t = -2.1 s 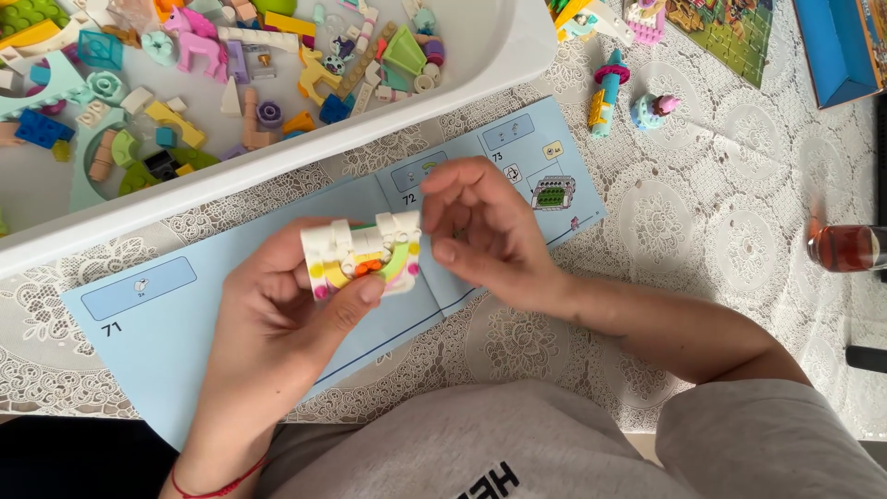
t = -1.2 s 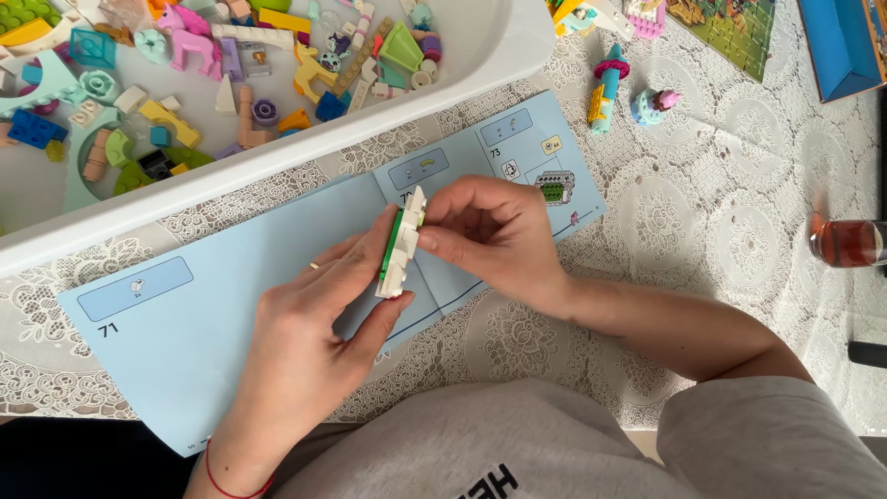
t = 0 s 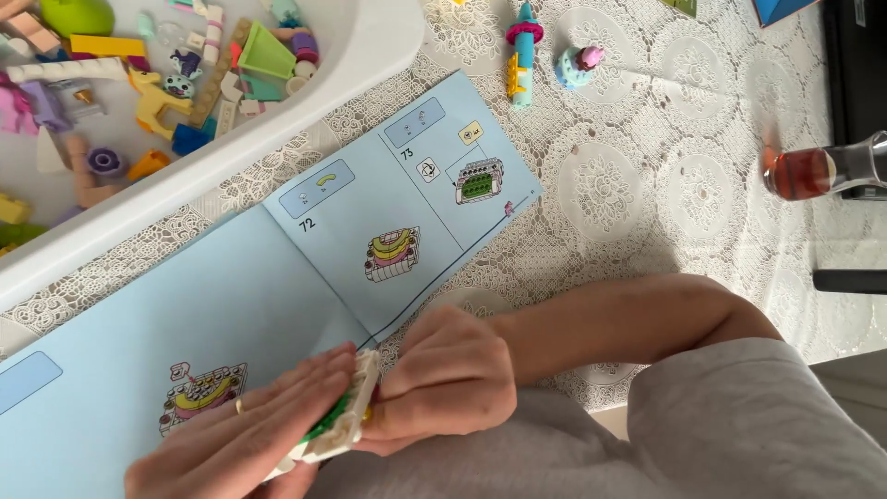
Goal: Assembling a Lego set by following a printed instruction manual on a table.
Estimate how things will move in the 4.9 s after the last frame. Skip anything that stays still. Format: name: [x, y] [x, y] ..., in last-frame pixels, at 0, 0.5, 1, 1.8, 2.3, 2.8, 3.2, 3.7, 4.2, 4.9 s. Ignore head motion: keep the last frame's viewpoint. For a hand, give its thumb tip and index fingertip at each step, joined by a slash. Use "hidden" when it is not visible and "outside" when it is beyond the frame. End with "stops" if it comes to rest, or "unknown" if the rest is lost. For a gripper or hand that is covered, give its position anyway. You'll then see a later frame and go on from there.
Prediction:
white Lego rainbow assembly: [337, 413] [61, 400] [42, 391] [48, 383] [55, 391] [79, 392] [82, 391] [263, 363] [294, 365] [296, 385]
lime green curved Lego piece: [341, 362] [356, 471] [326, 284] [368, 295] [344, 468] [343, 465] [342, 412] [342, 349] [326, 361] [319, 361]
left hand: [323, 438]/[337, 363] [81, 394]/[51, 356] [51, 392]/[12, 339] [57, 378]/[9, 329] [71, 386]/[34, 332] [103, 383]/[72, 331] [109, 385]/[74, 330] [238, 371]/[248, 311] [310, 395]/[315, 339] [308, 401]/[317, 347]
right hand: [344, 432]/[359, 419] [381, 464]/[368, 470] [338, 303]/[321, 262] [381, 297]/[368, 271] [351, 456]/[345, 456] [351, 459]/[341, 457] [351, 459]/[340, 456] [359, 348]/[345, 336] [331, 346]/[320, 325] [337, 339]/[324, 326]

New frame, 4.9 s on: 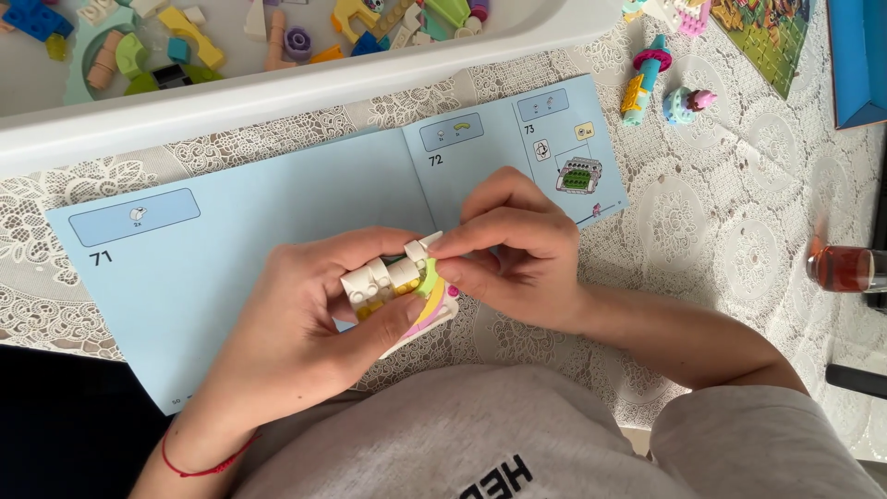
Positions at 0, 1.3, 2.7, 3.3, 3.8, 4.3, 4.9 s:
lime green curved Lego piece: [428, 276] [430, 275] [435, 291] [427, 302] [428, 311] [430, 310] [431, 297]
left hand: [416, 306]/[435, 262] [406, 302]/[426, 261] [395, 285]/[413, 257] [419, 328]/[423, 260] [408, 314]/[419, 262] [413, 324]/[419, 264] [416, 313]/[419, 250]
right hand: [440, 265]/[442, 246] [442, 266]/[442, 246] [456, 311]/[457, 270] [444, 306]/[437, 272] [438, 306]/[435, 281] [438, 308]/[441, 286] [444, 301]/[437, 270]

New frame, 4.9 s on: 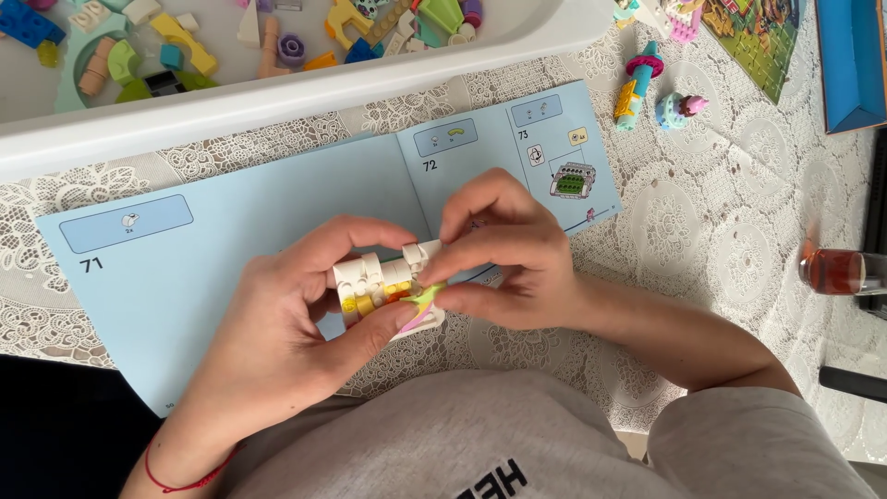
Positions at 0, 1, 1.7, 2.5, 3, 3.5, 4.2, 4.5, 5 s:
lime green curved Lego piece: [423, 297] [423, 290] [417, 280] [419, 297] [418, 285] stops
left hand: [408, 313]/[410, 250] [415, 313]/[414, 251] [411, 316]/[400, 258] [404, 323]/[399, 257] [404, 308]/[394, 261] stops
right hand: [436, 301]/[429, 270] [429, 292]/[429, 228] [429, 274]/[420, 234] [436, 294]/[444, 279] [428, 281]/[422, 239] [427, 278]/[410, 232] stops

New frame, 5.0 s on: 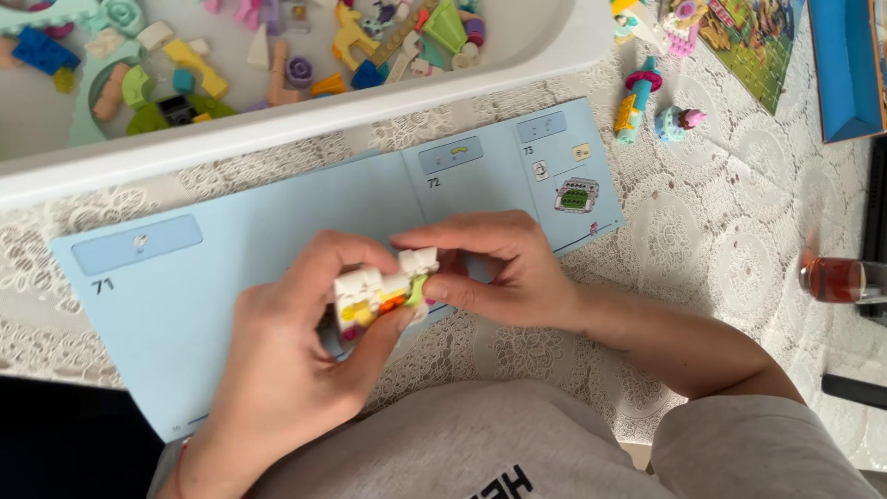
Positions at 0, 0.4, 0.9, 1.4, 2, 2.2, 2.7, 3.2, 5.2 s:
white Lego rainbow assembly: [385, 294] [385, 317] [355, 275] [513, 285] [517, 302] [524, 301] [465, 267] [453, 259] [344, 262]
lime green curved Lego piece: [416, 290] [419, 313] [379, 269] [530, 285] [517, 300] [524, 309] [485, 289] [443, 267] hidden
left hand: [405, 314]/[387, 270] [397, 340]/[387, 290] [374, 297]/[360, 223] [534, 310]/[521, 265] [500, 328]/[514, 269] [506, 334]/[525, 269] [452, 292]/[461, 221] [445, 288]/[450, 217] [312, 285]/[325, 205]
right hand: [430, 290]/[407, 241] [431, 316]/[424, 246] [740, 146]/[712, 151] [555, 309]/[576, 283] [526, 317]/[544, 283] [530, 319]/[545, 293] [489, 268]/[491, 253] [461, 268]/[460, 247] unknown

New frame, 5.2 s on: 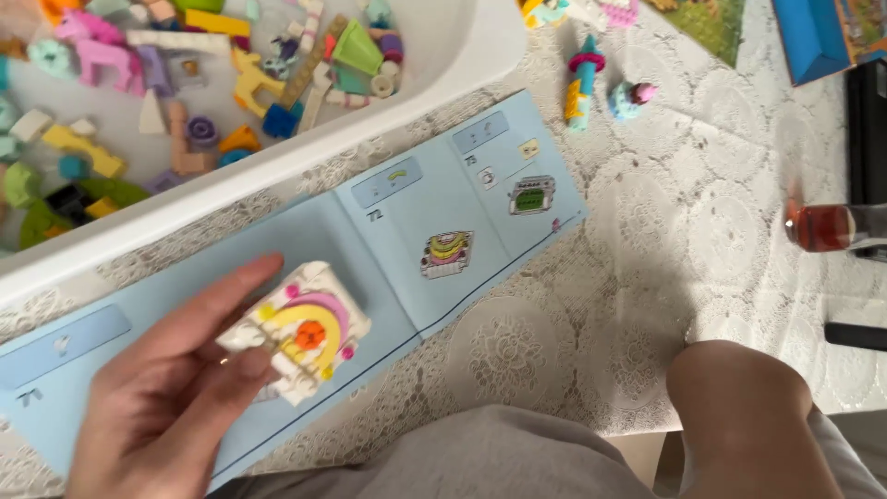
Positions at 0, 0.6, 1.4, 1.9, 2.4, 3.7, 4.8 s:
white Lego rainbow assembly: [298, 330] [351, 343] [351, 339] [345, 341] [346, 345] [332, 327] [335, 325]
left hand: [266, 362]/[268, 274] [326, 354]/[342, 296] [326, 350]/[333, 296] [333, 354]/[331, 301] [325, 350]/[327, 303] [324, 355]/[307, 287] [335, 372]/[324, 309]

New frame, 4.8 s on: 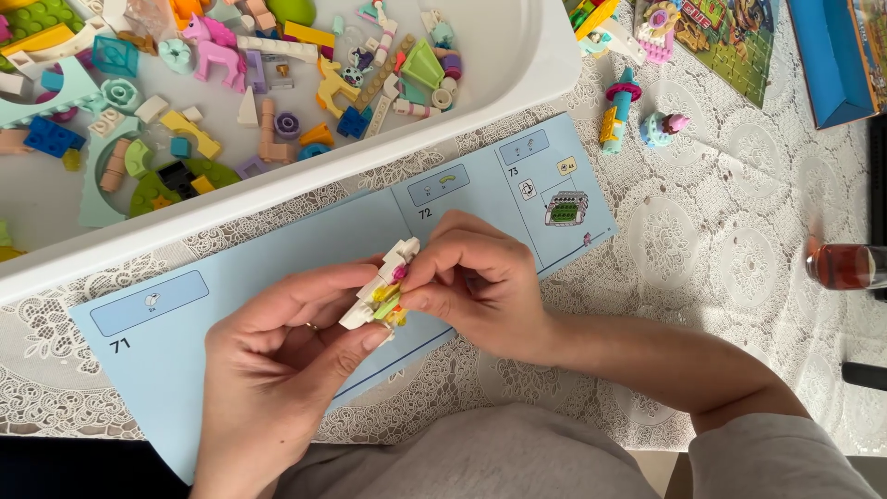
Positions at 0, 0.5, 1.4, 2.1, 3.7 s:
white Lego rainbow assembly: [381, 287] [378, 283] [353, 265] [314, 257] [99, 397]
lime green curved Lego piece: [387, 305] [383, 303] [408, 332] [553, 296] [498, 389]
light blue instruction manual: [358, 283] [358, 283] [358, 283] [358, 283] [380, 284]
left hand: [378, 331]/[375, 270] [378, 328]/[368, 268] [331, 286]/[300, 244] [314, 286]/[277, 233] [113, 409]/[71, 337]
right hand: [405, 300]/[412, 283] [400, 301]/[409, 281] [432, 341]/[403, 323] [549, 307]/[556, 281] [456, 345]/[502, 362]

